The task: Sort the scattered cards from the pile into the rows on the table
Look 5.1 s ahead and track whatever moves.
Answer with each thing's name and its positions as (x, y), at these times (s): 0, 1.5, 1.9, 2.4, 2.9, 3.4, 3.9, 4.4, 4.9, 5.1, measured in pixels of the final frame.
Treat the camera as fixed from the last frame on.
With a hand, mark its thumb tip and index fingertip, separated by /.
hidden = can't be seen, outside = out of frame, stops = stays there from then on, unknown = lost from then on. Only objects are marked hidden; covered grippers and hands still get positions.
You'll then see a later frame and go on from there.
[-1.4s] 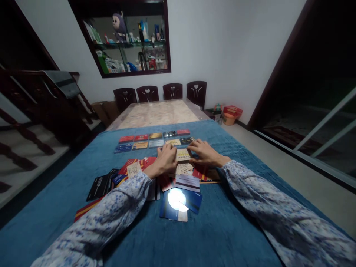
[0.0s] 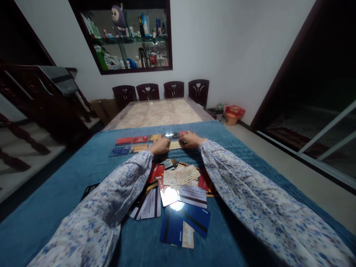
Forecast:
cream card with printed text: (183, 174) (183, 174) (183, 174) (183, 174) (183, 174) (189, 176) (190, 173) (191, 169) (191, 162) (192, 162)
left hand: (168, 151)/(168, 150) (168, 151)/(170, 149) (172, 159)/(174, 156) (178, 172)/(179, 170) (186, 182)/(181, 181) (185, 181)/(180, 182) (184, 176)/(180, 180) (182, 171)/(184, 171) (178, 167)/(182, 166) (178, 165)/(182, 162)
right hand: (183, 149)/(182, 147) (184, 146)/(183, 146) (190, 151)/(189, 153) (194, 166)/(192, 164) (194, 178)/(190, 172) (193, 179)/(190, 173) (194, 172)/(189, 169) (196, 161)/(194, 163) (196, 157)/(192, 154) (195, 157)/(190, 154)

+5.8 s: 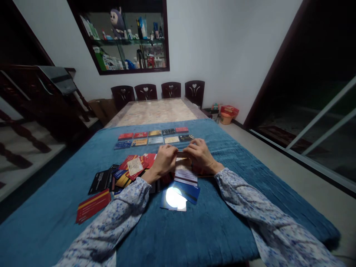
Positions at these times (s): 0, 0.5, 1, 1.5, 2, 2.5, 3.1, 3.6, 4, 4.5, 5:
cream card with printed text: (182, 154) (180, 155) (180, 153) (180, 154) (180, 153) (177, 147) (172, 138) stops
left hand: (175, 154)/(178, 155) (171, 155)/(176, 151) (171, 158)/(175, 153) (171, 159)/(175, 151) (171, 159)/(174, 151) (170, 154)/(171, 149) (165, 144)/(166, 143) (166, 144)/(166, 144) (166, 145)/(166, 144) (166, 145)/(166, 145) (167, 142)/(167, 143)
right hand: (184, 153)/(182, 153) (187, 153)/(183, 150) (188, 156)/(182, 149) (187, 158)/(183, 147) (188, 158)/(184, 147) (186, 153)/(182, 144) (181, 142)/(178, 140) (179, 143)/(177, 141) (179, 142)/(177, 142) (179, 143)/(177, 142) (178, 142)/(176, 138)

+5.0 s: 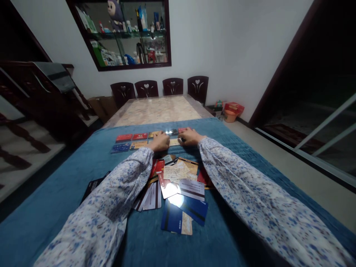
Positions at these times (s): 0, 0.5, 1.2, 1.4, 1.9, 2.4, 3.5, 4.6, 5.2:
red card with yellow stripe: (202, 177) (202, 177) (207, 175) (208, 176) (215, 179) (219, 173) (215, 167) (213, 163) (212, 161)
left hand: (168, 144)/(169, 145) (169, 149)/(172, 146) (192, 168)/(193, 167) (201, 174)/(199, 172) (216, 183)/(205, 176) (212, 176)/(209, 176) (199, 163)/(203, 165) (198, 163)/(203, 157) (199, 163)/(203, 155)
right hand: (181, 144)/(178, 139) (189, 142)/(189, 144) (206, 158)/(203, 160) (209, 164)/(201, 163) (215, 168)/(203, 165) (218, 169)/(212, 167) (219, 160)/(212, 160) (217, 163)/(211, 154) (218, 163)/(211, 151)

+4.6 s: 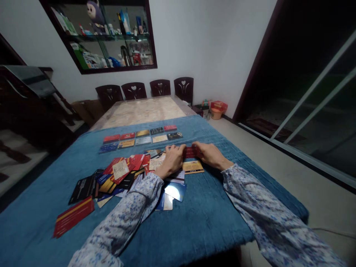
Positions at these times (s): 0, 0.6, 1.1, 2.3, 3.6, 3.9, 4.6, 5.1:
red card with yellow stripe: (190, 152) (189, 150) (188, 148) (172, 125) stops
left hand: (181, 155)/(185, 150) (181, 155)/(185, 148) (181, 154)/(184, 145) (165, 133)/(167, 130) (165, 133)/(166, 131) (165, 133)/(165, 132) (165, 133)/(167, 128) (169, 135)/(172, 132)
right hand: (197, 154)/(192, 147) (198, 154)/(192, 144) (196, 152)/(192, 143) (179, 131)/(178, 129) (177, 131)/(174, 128) unknown

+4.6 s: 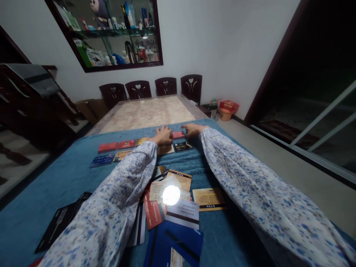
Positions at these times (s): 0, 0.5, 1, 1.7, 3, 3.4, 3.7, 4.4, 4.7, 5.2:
gold card with black stripe: (209, 199) (209, 199) (209, 199) (209, 199) (213, 191) (213, 188) (211, 182) (209, 179) (207, 177) (205, 177)
left hand: (171, 141)/(173, 135) (175, 145)/(179, 141) (186, 160)/(191, 157) (200, 191)/(201, 188) (205, 198)/(199, 197) (202, 193)/(202, 194) (195, 186)/(202, 186) (191, 181)/(202, 173) (190, 182)/(201, 170) (189, 182)/(200, 170)
right hand: (188, 139)/(180, 129) (194, 140)/(190, 141) (202, 155)/(199, 157) (210, 179)/(209, 182) (217, 193)/(213, 191) (219, 188)/(213, 187) (219, 181)/(212, 181) (214, 176)/(207, 168) (216, 176)/(207, 168) (216, 180)/(206, 167)

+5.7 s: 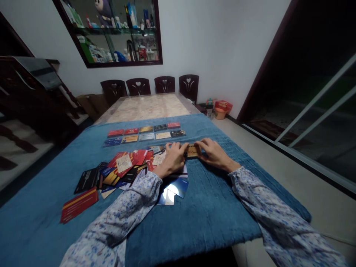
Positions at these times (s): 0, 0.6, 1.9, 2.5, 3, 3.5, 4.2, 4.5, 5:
gold card with black stripe: (192, 151) (182, 149) (130, 139) stops
left hand: (182, 157)/(189, 144) (175, 156)/(177, 147) (124, 147)/(129, 140) (122, 147)/(128, 142) (123, 147)/(129, 143) unknown
right hand: (199, 154)/(194, 144) (189, 154)/(185, 144) (139, 144)/(139, 140) (136, 143)/(137, 139) (138, 144)/(139, 141) (138, 144)/(139, 141) (136, 142)/(135, 137) (141, 144)/(137, 141) (141, 153)/(138, 151)

